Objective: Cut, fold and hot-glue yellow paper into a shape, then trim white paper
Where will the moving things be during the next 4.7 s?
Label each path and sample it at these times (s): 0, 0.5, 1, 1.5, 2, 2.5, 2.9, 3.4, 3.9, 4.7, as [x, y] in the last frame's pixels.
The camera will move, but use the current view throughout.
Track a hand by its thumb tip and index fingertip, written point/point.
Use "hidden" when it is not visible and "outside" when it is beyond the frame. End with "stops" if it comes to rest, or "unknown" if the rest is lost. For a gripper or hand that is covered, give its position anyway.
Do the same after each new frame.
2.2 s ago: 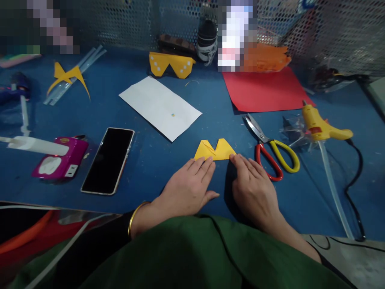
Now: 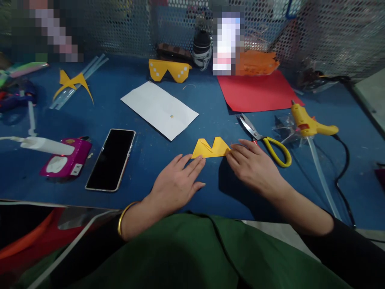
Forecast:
left hand: [206, 183]/[206, 160] [196, 163]/[200, 156] [205, 164]/[205, 166] [209, 165]/[205, 166] [207, 159]/[205, 161] [206, 156]/[200, 161] [207, 156]/[198, 161] [197, 151]/[191, 157] [214, 177]/[213, 161] [220, 185]/[217, 161]
right hand: [230, 158]/[227, 156] [229, 157]/[226, 158] [230, 167]/[226, 168] [222, 163]/[219, 165] [218, 158]/[217, 161] [217, 158]/[219, 162] [218, 158]/[220, 162] [219, 158]/[219, 161] [224, 157]/[223, 161] [241, 161]/[240, 152]

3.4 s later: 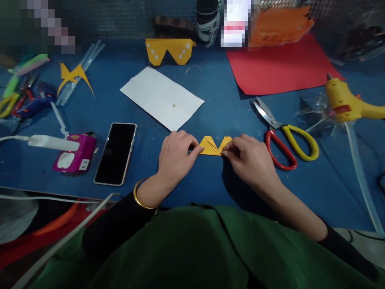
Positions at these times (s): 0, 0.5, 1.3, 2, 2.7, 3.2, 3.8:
left hand: [202, 144]/[195, 150] [220, 172]/[220, 154] [227, 181]/[224, 154] [224, 179]/[223, 154] [200, 171]/[194, 151] [213, 178]/[210, 156] [215, 175]/[216, 154]
right hand: [227, 151]/[226, 154] [233, 150]/[231, 154] [252, 155]/[252, 145] [238, 171]/[241, 151] [228, 176]/[222, 154] [229, 173]/[224, 155] [221, 173]/[221, 155]

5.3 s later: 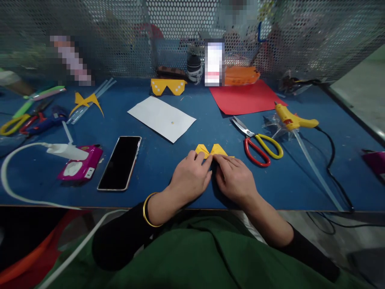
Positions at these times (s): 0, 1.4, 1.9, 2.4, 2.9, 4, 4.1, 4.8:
left hand: [210, 171]/[212, 156] [210, 169]/[210, 155] [209, 170]/[209, 155] [209, 170]/[209, 157] [209, 171]/[210, 157] [206, 171]/[204, 158] [205, 169]/[202, 158] [204, 152]/[205, 155]
right hand: [219, 167]/[213, 157] [220, 163]/[216, 155] [219, 163]/[215, 156] [220, 163]/[215, 157] [221, 163]/[215, 158] [222, 164]/[220, 155] [224, 164]/[223, 155] [225, 149]/[217, 145]

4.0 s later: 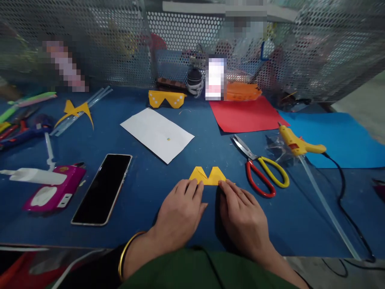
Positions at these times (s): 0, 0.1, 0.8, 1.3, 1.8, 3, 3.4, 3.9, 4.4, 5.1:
folded yellow paper glasses, plain: [208, 177] [208, 177] [214, 172] [220, 160] [235, 152] [221, 162] [218, 165] [207, 174] [212, 155] [219, 132]
left hand: [205, 201]/[203, 184] [203, 199]/[200, 184] [203, 179]/[204, 182] [203, 163]/[186, 138] [198, 164]/[189, 146] [135, 136]/[69, 122] [195, 150]/[191, 145] [202, 157]/[201, 162] [195, 151]/[205, 158] [195, 150]/[205, 159]
right hand: [223, 195]/[221, 183] [225, 194]/[224, 183] [227, 179]/[217, 171] [229, 167]/[230, 169] [238, 158]/[237, 158] [227, 167]/[226, 169] [225, 172]/[225, 172] [222, 173]/[224, 176] unknown

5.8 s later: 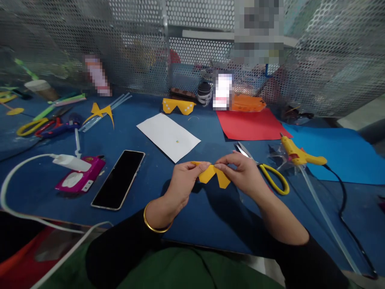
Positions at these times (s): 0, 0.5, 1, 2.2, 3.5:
folded yellow paper glasses, plain: [214, 174] [220, 173] [217, 178] [240, 138] [216, 164]
left hand: [212, 161]/[211, 164] [196, 152]/[197, 159] [214, 169]/[215, 177] [191, 148]/[202, 156] [213, 156]/[213, 157]
right hand: [217, 163]/[216, 168] [222, 164]/[224, 171] [218, 168]/[219, 175] [245, 146]/[247, 147] [225, 157]/[227, 165]

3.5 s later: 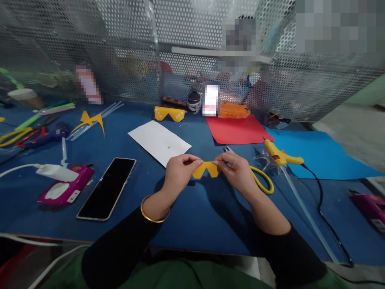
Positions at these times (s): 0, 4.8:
folded yellow paper glasses, plain: [206, 169] [214, 175]
left hand: [203, 161]/[203, 162] [209, 171]/[212, 175]

